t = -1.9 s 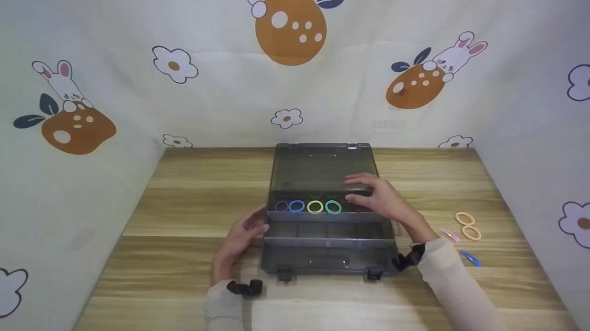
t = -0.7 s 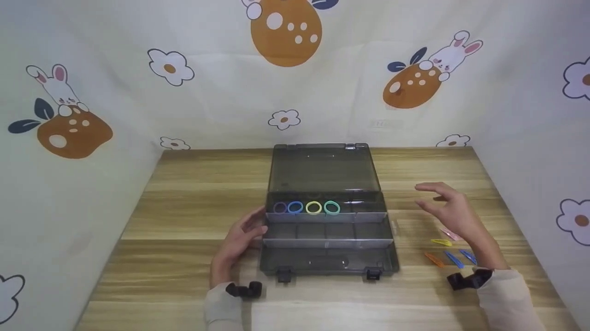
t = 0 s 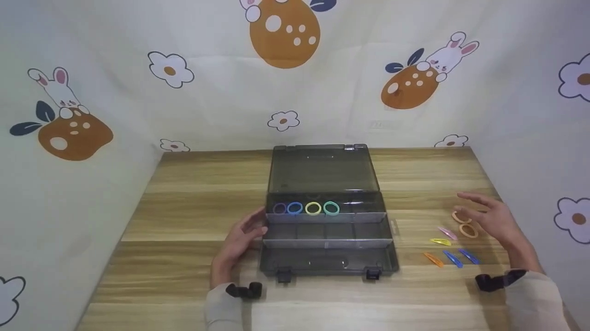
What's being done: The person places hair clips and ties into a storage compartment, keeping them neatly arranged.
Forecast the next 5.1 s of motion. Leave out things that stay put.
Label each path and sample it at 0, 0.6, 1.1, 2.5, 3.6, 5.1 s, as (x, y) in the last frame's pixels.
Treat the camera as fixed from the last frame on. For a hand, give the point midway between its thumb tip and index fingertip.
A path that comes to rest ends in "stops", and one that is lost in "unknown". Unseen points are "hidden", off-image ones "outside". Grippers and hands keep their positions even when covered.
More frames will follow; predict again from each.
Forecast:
peach hair tie: (462, 217) (462, 217) (462, 218) (461, 214) (449, 211) (382, 195)
right hand: (454, 204) (458, 213) (456, 218) (453, 218) (442, 218) (376, 200)

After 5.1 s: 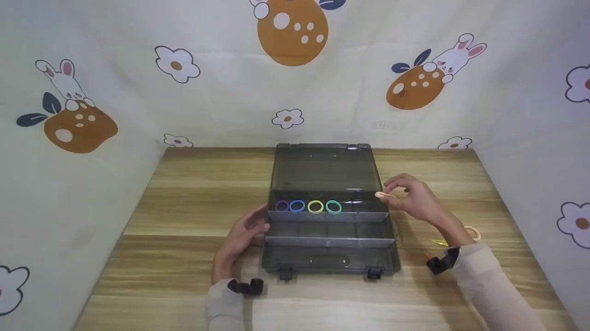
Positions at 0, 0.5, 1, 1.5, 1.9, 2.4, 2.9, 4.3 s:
peach hair tie: (385, 195) (369, 197) (360, 198) (354, 204) stops
right hand: (379, 200) (361, 202) (353, 203) (348, 209) (349, 199) (370, 194) (391, 201) (461, 227)

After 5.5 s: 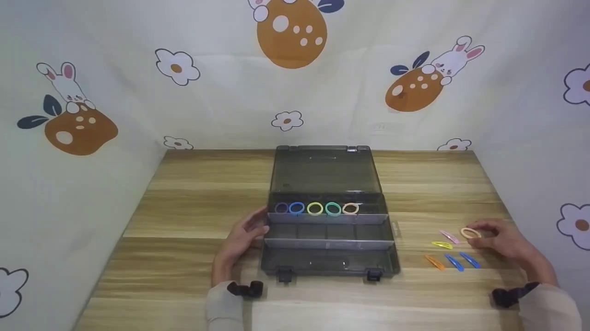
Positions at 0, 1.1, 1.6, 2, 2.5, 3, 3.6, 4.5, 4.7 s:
peach hair tie: (471, 234) (453, 205) (414, 204) (395, 200) (376, 200) (368, 202) (369, 205) stops
right hand: (463, 238) (447, 208) (407, 207) (389, 206) (371, 205) (363, 207) (364, 208) (402, 211) (415, 216)

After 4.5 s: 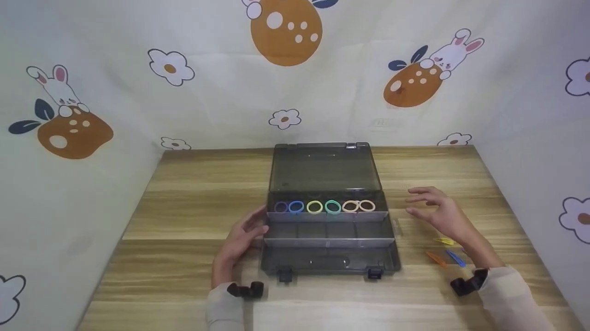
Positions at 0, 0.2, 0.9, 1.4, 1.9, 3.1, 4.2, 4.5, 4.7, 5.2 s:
pink hair clip: (450, 233) (450, 233) (450, 233) (448, 232) (448, 231) (447, 230) (408, 192) (385, 191) (376, 187) (344, 187)
right hand: (403, 208) (416, 213) (441, 228) (444, 234) (443, 235) (444, 235) (406, 197) (385, 195) (376, 192) (343, 193)

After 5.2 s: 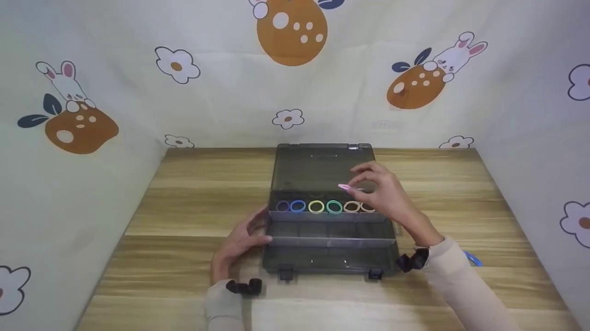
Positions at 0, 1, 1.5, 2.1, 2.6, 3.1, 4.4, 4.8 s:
pink hair clip: (346, 187) (281, 203) (276, 216) (277, 225) (278, 228) stops
right hand: (345, 192) (280, 206) (275, 221) (276, 229) (277, 231) (280, 222) (370, 212) (403, 214)

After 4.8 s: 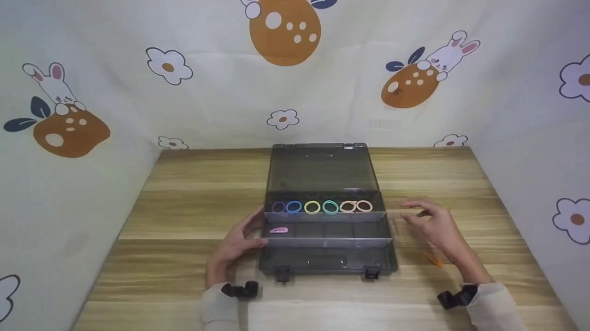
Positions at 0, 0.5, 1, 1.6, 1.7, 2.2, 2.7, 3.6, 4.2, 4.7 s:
yellow hair clip: (440, 242) (440, 242) (439, 241) (435, 238) (435, 238) (434, 237) (421, 216) (358, 208) (314, 220) (296, 225)
right hand: (399, 213) (428, 228) (431, 242) (432, 242) (432, 242) (430, 241) (419, 222) (357, 213) (314, 223) (295, 230)

